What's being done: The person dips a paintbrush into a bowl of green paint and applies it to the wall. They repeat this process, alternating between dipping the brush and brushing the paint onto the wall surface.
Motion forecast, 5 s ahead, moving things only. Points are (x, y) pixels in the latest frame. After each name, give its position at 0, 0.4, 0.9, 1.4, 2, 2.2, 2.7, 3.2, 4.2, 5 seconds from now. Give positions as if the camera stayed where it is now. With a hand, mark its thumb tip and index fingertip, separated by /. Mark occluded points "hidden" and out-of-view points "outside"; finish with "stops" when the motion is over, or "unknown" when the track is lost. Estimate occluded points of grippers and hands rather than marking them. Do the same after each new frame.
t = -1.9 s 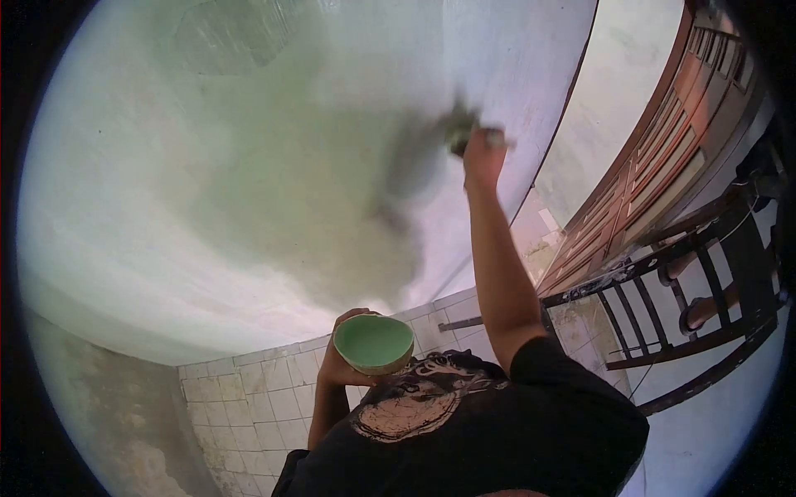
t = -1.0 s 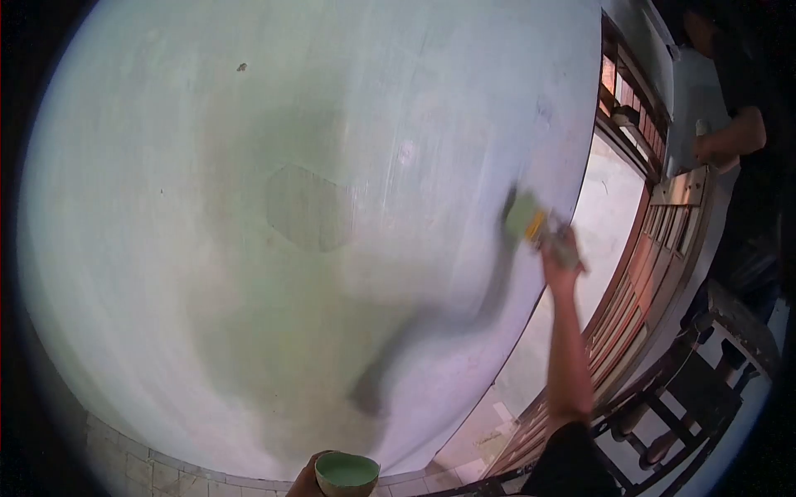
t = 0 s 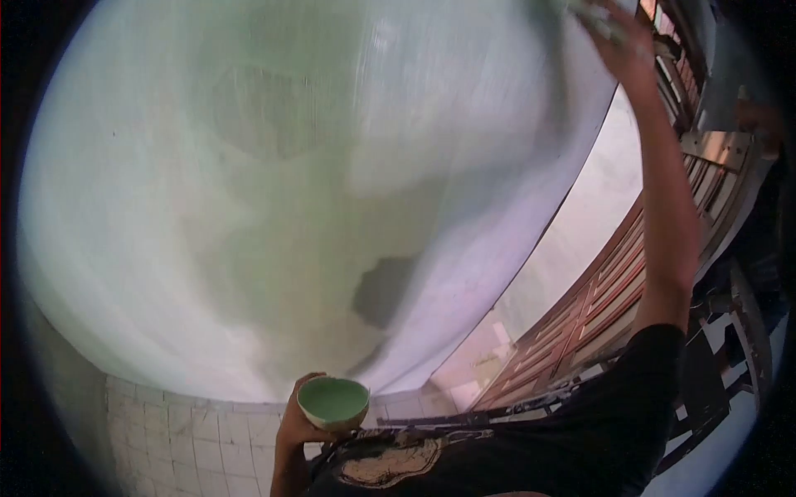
green paint bowl: (333, 404) (325, 424) (289, 451) (249, 448) (290, 394) (284, 391) (264, 390) (260, 382) (258, 394) (267, 407)
paintbrush: (597, 17) (452, 283) (465, 263) (439, 292) (427, 336) (414, 344) (434, 312) (413, 339) (458, 269) (466, 186)
left hand: (342, 442)/(323, 379) (333, 461)/(315, 398) (301, 485)/(290, 423) (253, 482)/(251, 422) (284, 430)/(304, 372) (277, 421)/(303, 370) (255, 416)/(282, 370) (250, 412)/(274, 358) (254, 415)/(279, 379) (253, 433)/(285, 389)
right hand: (579, 31)/(578, 16) (464, 292)/(456, 285) (475, 266)/(486, 259) (445, 290)/(451, 290) (428, 337)/(433, 338) (419, 343)/(423, 344) (436, 322)/(440, 319) (412, 336)/(414, 338) (465, 272)/(466, 270) (497, 181)/(498, 179)

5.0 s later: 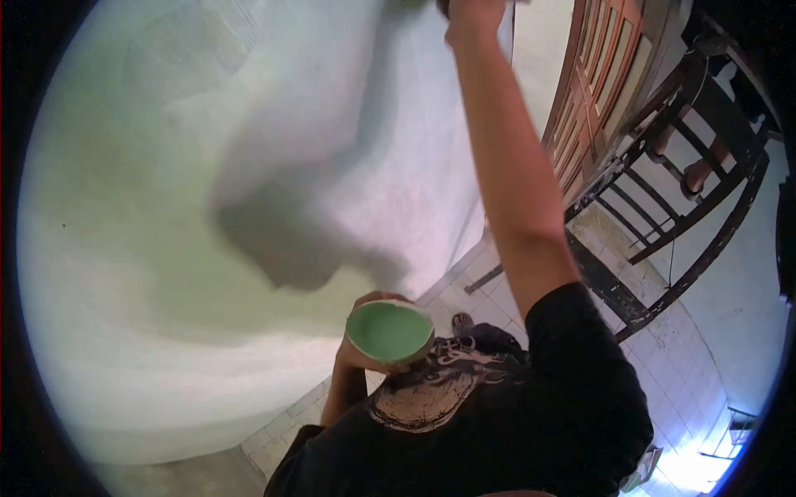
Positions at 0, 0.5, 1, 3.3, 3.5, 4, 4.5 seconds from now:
green paint bowl: (389, 332) (413, 330) (406, 331) (385, 287) (396, 289) (454, 417) (526, 485)
paintbrush: (429, 4) (469, 182) hidden hidden outside (503, 249) (554, 371)
left hand: (396, 370)/(393, 298) (411, 373)/(408, 295) (408, 371)/(407, 297) (418, 318)/(364, 264) (427, 328)/(371, 260) (475, 445)/(441, 389) outside/(512, 465)
right hand: outside (467, 176)/(470, 176) outside unknown

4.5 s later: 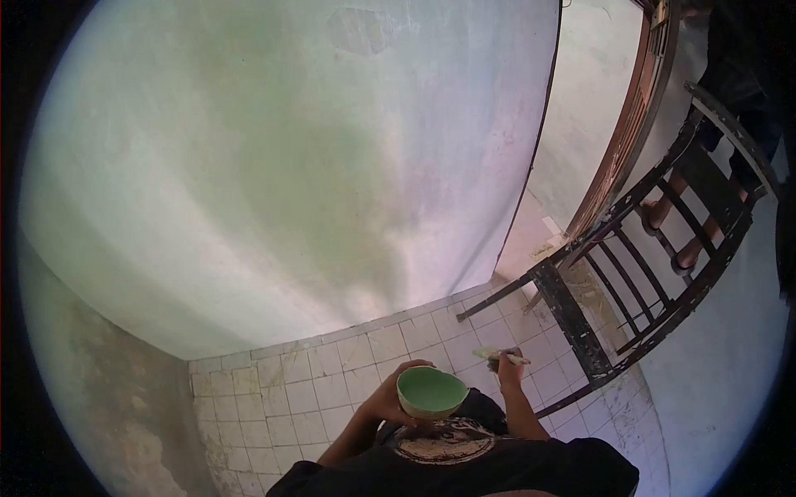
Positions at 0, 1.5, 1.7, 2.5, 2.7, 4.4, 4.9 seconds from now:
green paint bowl: (432, 393) (555, 441) (523, 465) outside outside (412, 263) (417, 276)
paintbrush: (500, 355) (554, 400) (540, 405) (428, 450) (424, 445) (478, 141) outside
left hand: (418, 429)/(427, 363) (555, 471)/(550, 418) (527, 494)/(517, 440) outside/(344, 481) outside/(338, 483) (438, 279)/(395, 247) (442, 293)/(407, 258)
right hand: (500, 351)/(503, 351) (554, 398)/(555, 396) (538, 403)/(539, 401) (424, 453)/(429, 445) (420, 448)/(425, 440) (483, 144)/(478, 140) outside

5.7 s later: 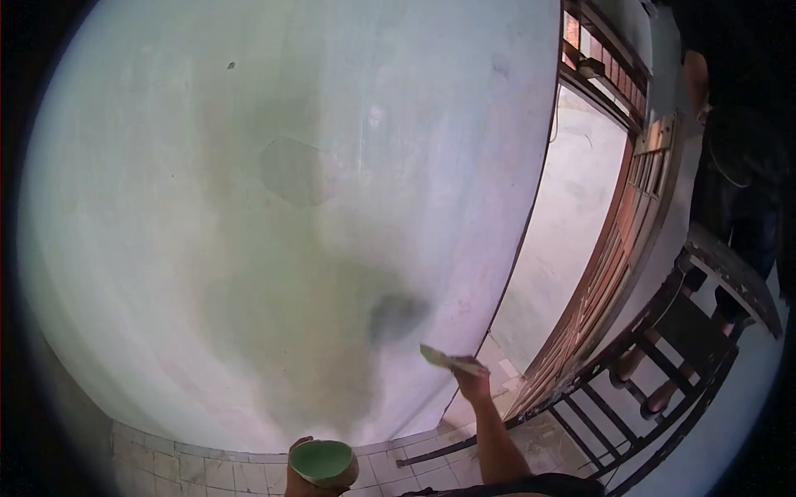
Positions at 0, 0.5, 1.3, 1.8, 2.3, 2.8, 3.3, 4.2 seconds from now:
green paint bowl: (323, 463) (328, 471) outside outside outside outside outside (287, 496)
paintbrush: (451, 362) (414, 443) (249, 490) outside outside (280, 496) (283, 496) outside
left hand: (310, 461)/(329, 441) outside/(307, 446) outside/(226, 485) outside/(216, 496) outside/(235, 486) outside/(265, 482) outside/(271, 481) outside/(270, 479)
right hand: (451, 368)/(452, 363) (435, 442)/(435, 440) (263, 494)/(257, 477) outside outside/(230, 495) outside/(270, 494) outside/(274, 492) outside/(285, 494)

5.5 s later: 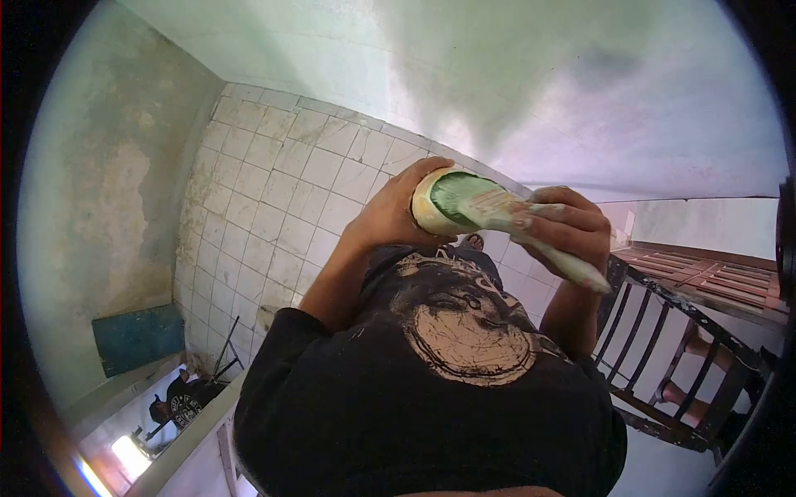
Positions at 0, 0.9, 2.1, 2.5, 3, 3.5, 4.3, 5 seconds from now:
green paint bowl: (453, 203) (479, 197) (497, 196) (508, 198) (481, 199) (478, 199) (561, 211) (689, 193)
paintbrush: (512, 224) (561, 202) (570, 202) (579, 194) (558, 186) (552, 184) (631, 222) hidden
left hand: (446, 246)/(446, 164) (469, 246)/(468, 150) (499, 228)/(505, 163) (493, 244)/(507, 160) (471, 246)/(475, 159) (468, 241)/(474, 158) (543, 248)/(569, 175) (684, 230)/(692, 177)
right hand: (519, 246)/(521, 224) (577, 233)/(596, 212) (583, 219)/(588, 207) (602, 223)/(608, 206) (584, 218)/(595, 196) (579, 220)/(586, 199) (645, 240)/(642, 236) unknown

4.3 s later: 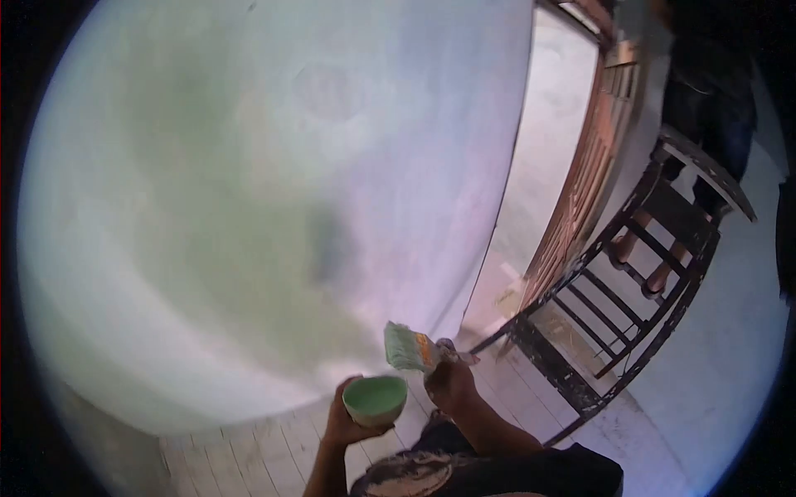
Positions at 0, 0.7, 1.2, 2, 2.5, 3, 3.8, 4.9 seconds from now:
green paint bowl: (376, 401) (441, 269) (426, 257) (427, 259) (426, 271) (427, 269) (429, 266) hidden
paintbrush: (423, 350) (541, 44) outside outside (515, 70) (507, 57) (494, 37) hidden
left hand: (390, 430)/(357, 379) (467, 290)/(436, 253) (461, 270)/(422, 250) (453, 276)/(411, 249) (446, 292)/(411, 259) unknown
right hand: (446, 343)/(441, 345) (549, 43)/(547, 49) outside outside (514, 59)/(518, 68) unknown

